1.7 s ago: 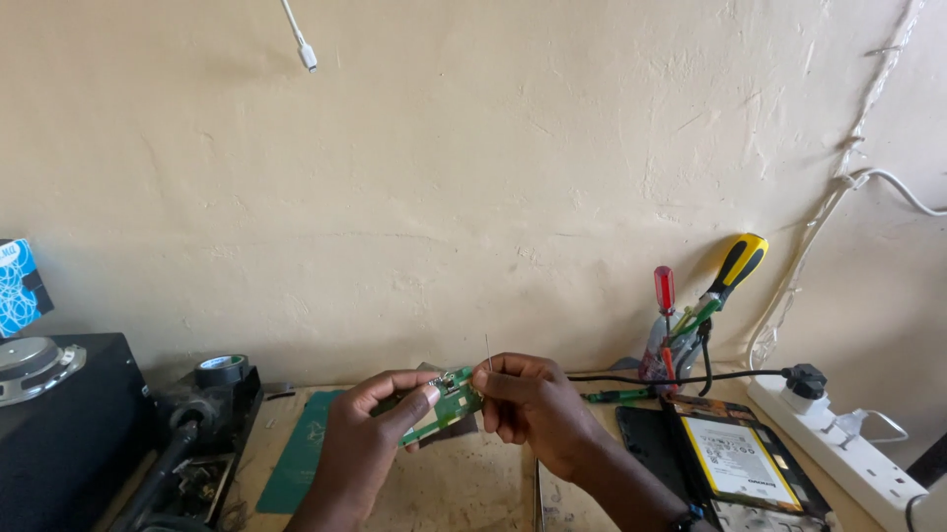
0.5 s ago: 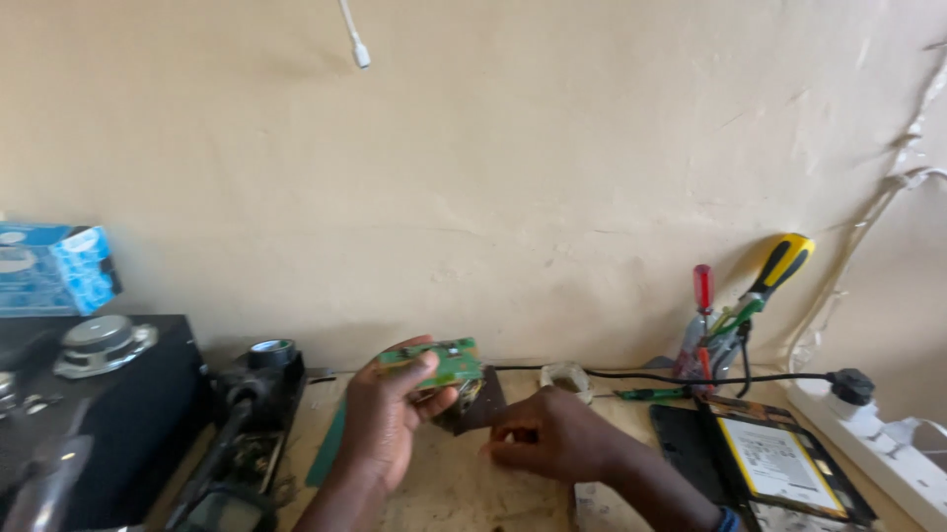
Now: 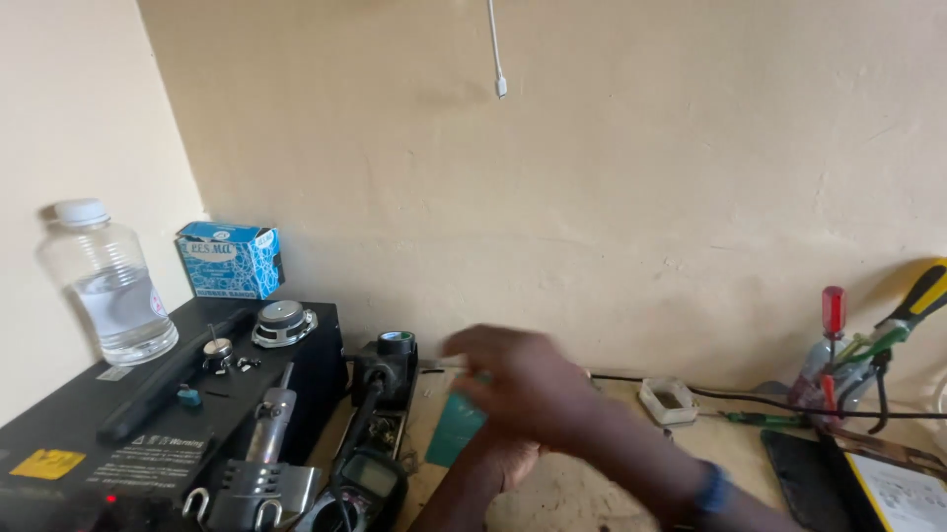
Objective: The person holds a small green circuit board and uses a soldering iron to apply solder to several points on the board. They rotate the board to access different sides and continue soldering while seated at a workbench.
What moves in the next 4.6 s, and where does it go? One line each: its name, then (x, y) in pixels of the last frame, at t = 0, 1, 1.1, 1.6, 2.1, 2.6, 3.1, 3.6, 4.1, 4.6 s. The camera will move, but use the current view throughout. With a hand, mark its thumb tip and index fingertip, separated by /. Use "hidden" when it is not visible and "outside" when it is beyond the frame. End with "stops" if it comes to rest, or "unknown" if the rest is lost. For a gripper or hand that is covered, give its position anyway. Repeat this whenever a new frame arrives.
small green circuit board: (550, 386) (536, 393) (537, 397) (537, 396) (537, 400) (546, 396) (555, 397) stops
black corded soldering iron: (364, 411) (666, 380) (667, 378) (651, 401) (653, 401) (663, 393) (676, 402) (668, 408) (668, 418) (666, 424)
left hand: (583, 402)/(590, 380) (539, 374)/(516, 357) (538, 372)/(515, 359) (541, 374)/(512, 357) (541, 378)/(507, 359) (549, 377)/(516, 358) (555, 381)/(526, 351) (557, 384)/(531, 355) stops
right hand: (465, 380)/(448, 353) (660, 351)/(655, 375) (644, 371)/(651, 377) (640, 403)/(644, 400) (644, 396)/(654, 397) (651, 400)/(658, 399) (660, 401)/(671, 393) (651, 411)/(656, 401) (652, 425)/(652, 417) (650, 431)/(651, 425)

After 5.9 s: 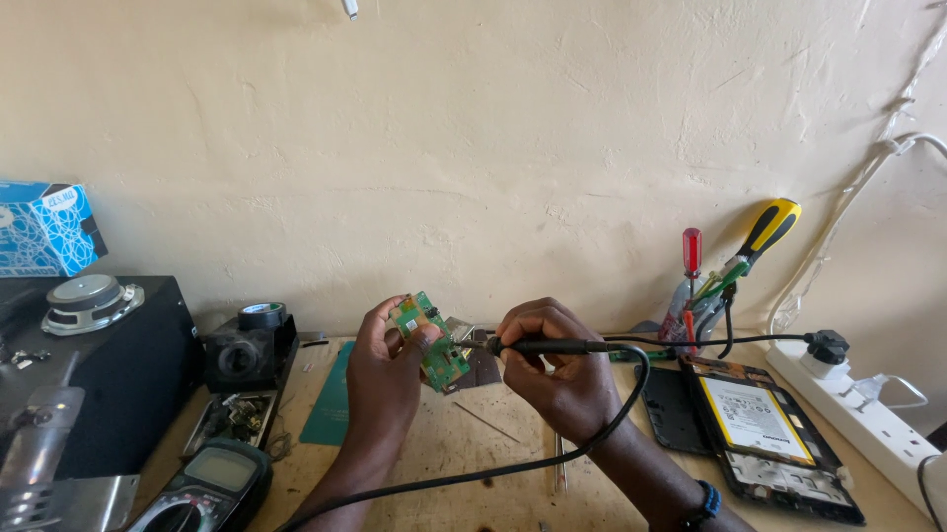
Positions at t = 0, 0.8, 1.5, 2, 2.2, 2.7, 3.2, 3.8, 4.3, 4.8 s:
black corded soldering iron: (533, 346) (531, 345) (533, 345) (533, 338) (537, 338) (537, 337) (549, 335) (544, 338) stops
left hand: (428, 327)/(407, 297) (429, 327)/(404, 297) (434, 326)/(427, 314) stops
right hand: (509, 355)/(505, 347) (507, 353)/(503, 348) (509, 353)/(506, 346) (514, 349)/(509, 340) (516, 348)/(512, 341) (517, 350)/(514, 341) (525, 346)/(523, 339) (522, 348)/(519, 338) (518, 350)/(515, 341) (517, 352)/(513, 345)

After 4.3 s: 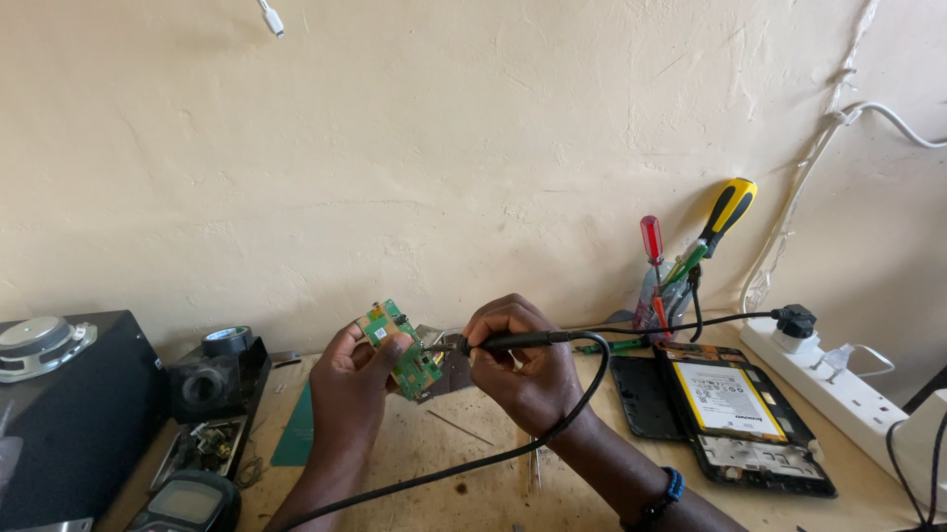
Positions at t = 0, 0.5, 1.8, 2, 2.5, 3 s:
black corded soldering iron: (497, 341) (496, 344) (499, 342) (515, 339) (510, 332) (243, 355)
left hand: (403, 338)/(397, 323) (403, 338)/(397, 321) (405, 339)/(400, 319) (404, 338)/(395, 314) (402, 335)/(398, 314) (296, 360)/(297, 368)
right hand: (478, 355)/(472, 346) (477, 356)/(471, 350) (480, 358)/(473, 352) (489, 348)/(483, 346) (483, 332)/(481, 329) (238, 367)/(237, 351)

